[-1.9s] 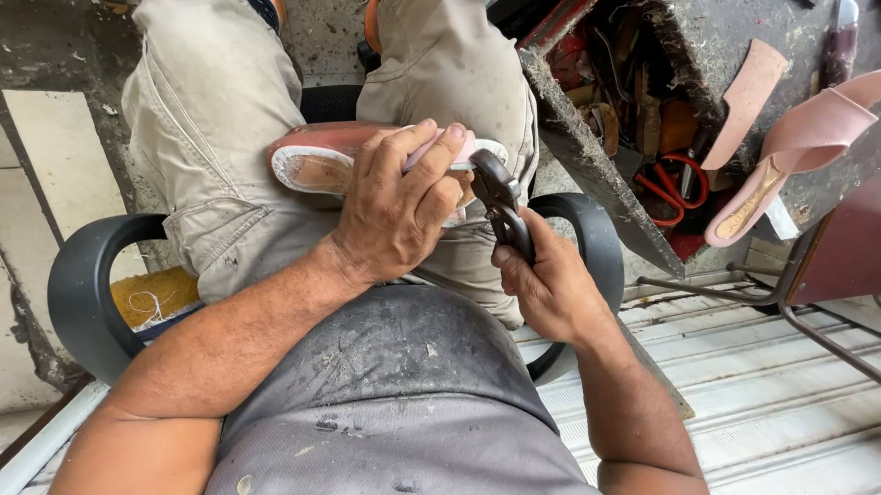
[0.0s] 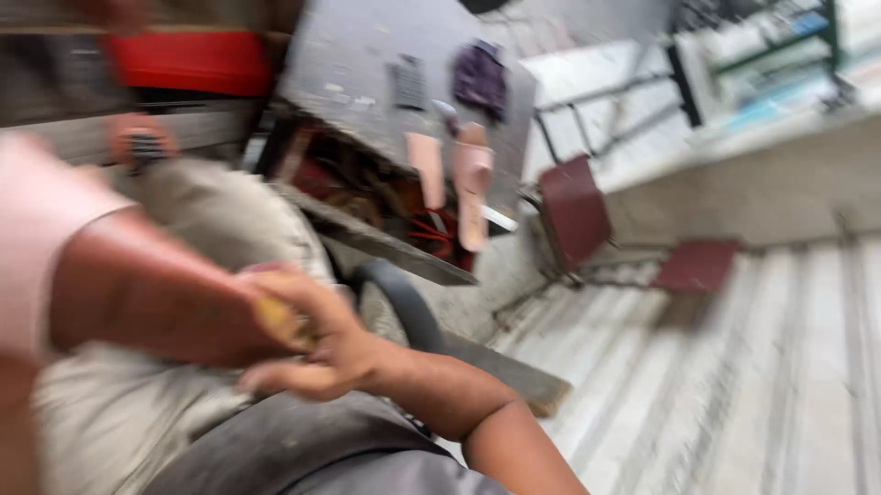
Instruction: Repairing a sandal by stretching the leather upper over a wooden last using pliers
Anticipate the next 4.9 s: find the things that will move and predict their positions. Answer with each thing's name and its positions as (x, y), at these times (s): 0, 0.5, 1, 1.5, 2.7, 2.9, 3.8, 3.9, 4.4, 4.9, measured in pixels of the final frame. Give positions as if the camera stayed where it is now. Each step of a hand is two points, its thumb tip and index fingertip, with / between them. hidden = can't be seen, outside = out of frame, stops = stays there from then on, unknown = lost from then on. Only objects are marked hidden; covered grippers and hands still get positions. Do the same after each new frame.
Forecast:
wooden last with pink leather upper: (103, 275) (51, 258) (62, 284) (123, 248) (80, 294) (81, 296) (93, 297) (90, 297) (88, 293) (78, 285)
dark metal lasting pliers: hidden (105, 471) (105, 471) (105, 471) (148, 314) (139, 295) (120, 323) (115, 309) (124, 305) (152, 308)
left hand: outside outside outside (33, 337)/outside (53, 322)/outside (55, 325)/(1, 284) (81, 331)/(28, 289) (79, 333)/(29, 289) (93, 336)/(38, 290) (76, 320)/(24, 286)
right hand: (253, 387)/(253, 281) (183, 394)/(178, 290) (170, 401)/(150, 311) (258, 151)/(148, 207) (224, 353)/(211, 326) (218, 335)/(196, 312) (211, 348)/(170, 336) (213, 350)/(170, 323) (209, 330)/(172, 317) (173, 345)/(185, 336)

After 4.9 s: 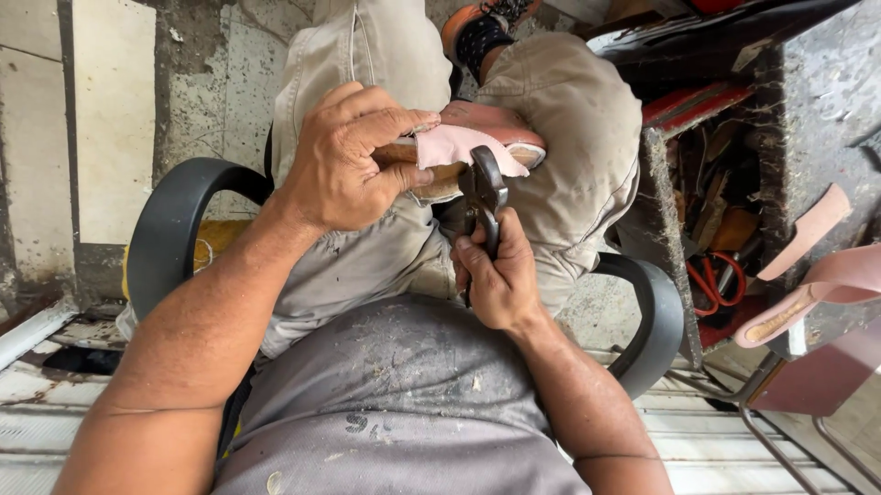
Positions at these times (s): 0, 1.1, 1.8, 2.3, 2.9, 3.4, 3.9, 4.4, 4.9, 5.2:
wooden last with pink leather upper: (461, 146) (451, 150) (460, 117) (483, 157) (474, 147) (424, 178) (438, 178) (407, 174) (427, 125) (410, 124)
dark metal lasting pliers: (486, 206) (534, 254) (514, 308) stops
pink slide sandal: (812, 292) (812, 292) (812, 292) outside (574, 214) (488, 87) outside (481, 211) (443, 207) (439, 205)
left hand: (434, 172)/(432, 119) (441, 165)/(427, 101) (445, 132)/(451, 125) (471, 147)/(461, 110) (474, 85)/(446, 112) (394, 115)/(396, 130) (415, 129)/(420, 139) (433, 120)/(416, 151) (426, 129)/(424, 141) (426, 105)/(387, 149)
right hand: (464, 240)/(481, 244) (527, 316)/(513, 285) outside (825, 331)/(868, 311) (521, 263)/(594, 174) (463, 155)/(539, 34) (524, 33)/outside (520, 271)/(510, 163) (477, 258)/(467, 161) (475, 255)/(463, 160)

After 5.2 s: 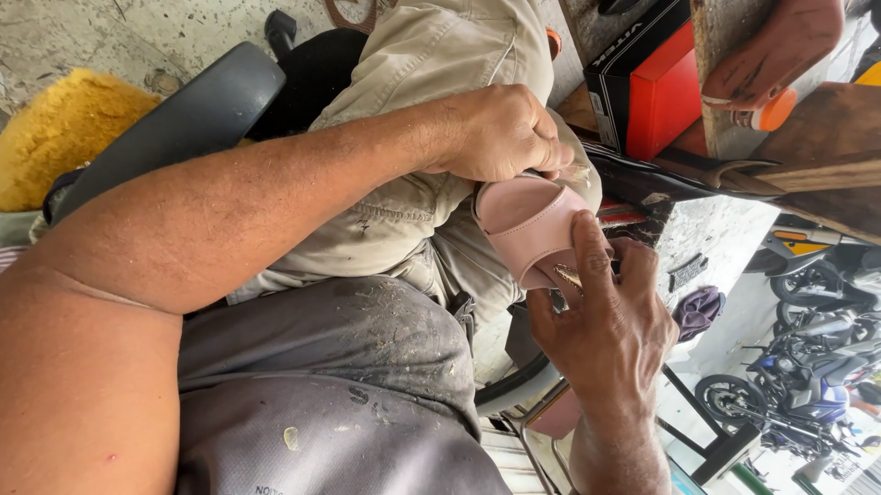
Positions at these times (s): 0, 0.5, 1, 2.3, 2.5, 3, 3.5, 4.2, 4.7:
wooden last with pink leather upper: (560, 170) (565, 165) (570, 174) (560, 207) (555, 204) (553, 208) (552, 207) (539, 214) (541, 215)
pink slide sandal: (534, 234) (537, 233) (540, 236) (504, 258) (496, 263) (487, 263) (485, 261) (476, 261) (463, 294)
left hand: (571, 161)/(528, 176) (597, 129)/(548, 181) (538, 171)/(514, 184) (526, 212)/(499, 197) (521, 224)/(513, 207) (524, 223)/(552, 215) (553, 212)/(532, 205) (510, 243)/(535, 222) (519, 236)/(499, 239)
right hand: (538, 281)/(585, 214) (540, 290)/(588, 214) (543, 296)/(585, 218) (510, 308)/(544, 245) (498, 299)/(534, 248) (491, 296)/(526, 249) (493, 284)/(522, 244) (483, 282)/(506, 244) (464, 335)/(498, 274)

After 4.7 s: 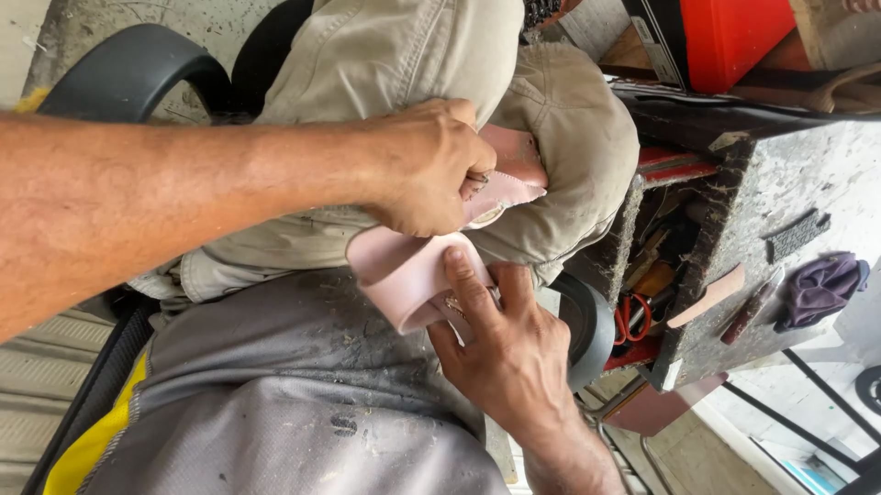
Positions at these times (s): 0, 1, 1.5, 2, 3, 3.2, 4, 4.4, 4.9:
wooden last with pink leather upper: (504, 172) (507, 184) (508, 164) (471, 178) (485, 168) (506, 174) (500, 128) (506, 124) (507, 112)
dark metal lasting pliers: (480, 303) (480, 303) (480, 303) (480, 303) (480, 303) (480, 303) (525, 314) (530, 198) (533, 173)
pink slide sandal: (416, 278) (792, 284) (782, 281) (772, 278) stops
left hand: (478, 202)/(453, 208) (458, 206)/(456, 180) (434, 180)/(446, 191) (417, 213)/(444, 166) (469, 214)/(472, 177) (487, 193)/(510, 167) (480, 135)/(485, 86) (505, 148)/(499, 93) (494, 137)/(499, 90)
right hand: (439, 324)/(460, 251) (742, 278)/(800, 280) (667, 250)/(735, 245) (454, 223)/(487, 156) (508, 218)/(488, 207) (521, 246)/(529, 190) (501, 334)/(505, 303) (514, 236)/(509, 176) (510, 195)/(521, 146)

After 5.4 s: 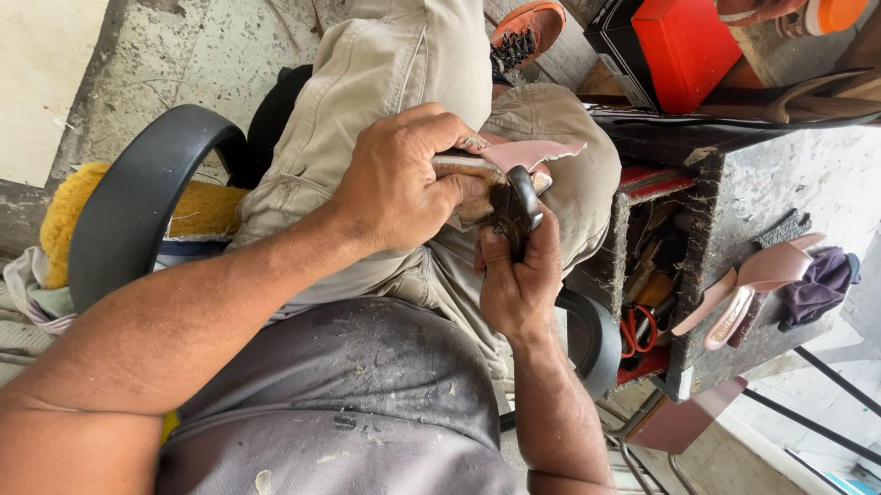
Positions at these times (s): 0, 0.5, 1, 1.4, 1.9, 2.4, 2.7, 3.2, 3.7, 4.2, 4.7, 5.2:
wooden last with pink leather upper: (498, 165) (498, 170) (499, 174) (499, 179) (509, 189) (499, 187) (483, 189) (475, 187) (487, 184) (557, 402) (461, 352) (452, 363)
dark metal lasting pliers: (516, 217) (504, 229) (500, 233) (495, 231) (478, 232) (529, 294) (518, 210) (485, 195) (482, 348) (497, 389) (522, 459) outside
left hand: (484, 178)/(485, 153) (483, 182)/(480, 152) (492, 182)/(477, 155) (472, 204)/(464, 161) (460, 207)/(496, 183) (476, 194)/(495, 182) (472, 201)/(458, 178) (461, 218)/(435, 129) (471, 198)/(437, 120) (511, 238)/(628, 250) (466, 320)/(491, 270) (455, 341)/(473, 298)
right hand: (492, 229)/(508, 203) (491, 241)/(505, 209) (490, 245)/(504, 218) (480, 258)/(499, 238) (462, 270)/(484, 223) (509, 316)/(560, 262) (510, 246)/(548, 176) (498, 239)/(517, 178) (505, 356)/(507, 326) (557, 494)/(502, 470) (519, 402)/(490, 308) (508, 349)/(521, 331)

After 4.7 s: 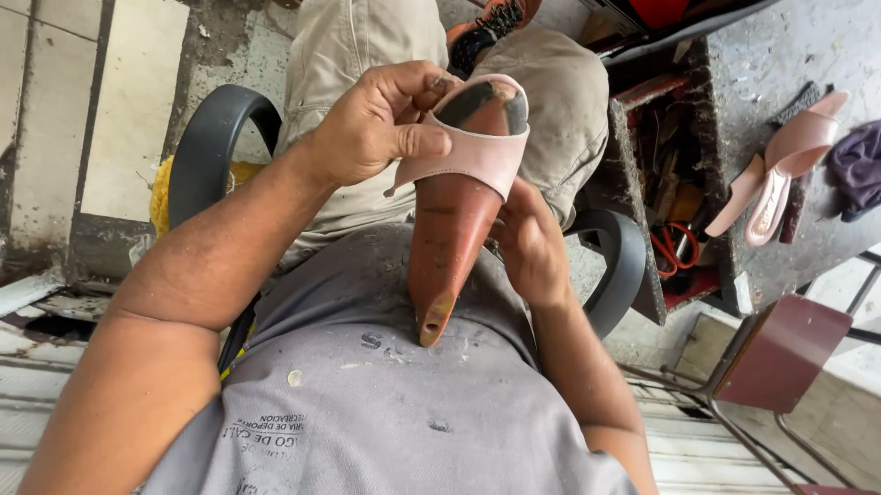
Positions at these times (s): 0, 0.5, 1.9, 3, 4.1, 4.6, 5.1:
wooden last with pink leather upper: (461, 199) (456, 214) (478, 239) (446, 169) (464, 165) (479, 150) (477, 153)
dark metal lasting pliers: (511, 243) (529, 257) (529, 257) (510, 242) (521, 163) (495, 128) (495, 139)
left hand: (449, 146)/(464, 106) (442, 163)/(453, 133) (421, 211)/(428, 167) (458, 187)/(470, 114) (473, 178)/(463, 131) (479, 186)/(473, 132) (478, 187)/(476, 139)
right hand: (519, 235)/(491, 183) (510, 209)/(522, 198) (549, 210)/(534, 193) (496, 261)/(509, 234) (524, 213)/(518, 201) (529, 184)/(526, 166) (528, 190)/(518, 164)

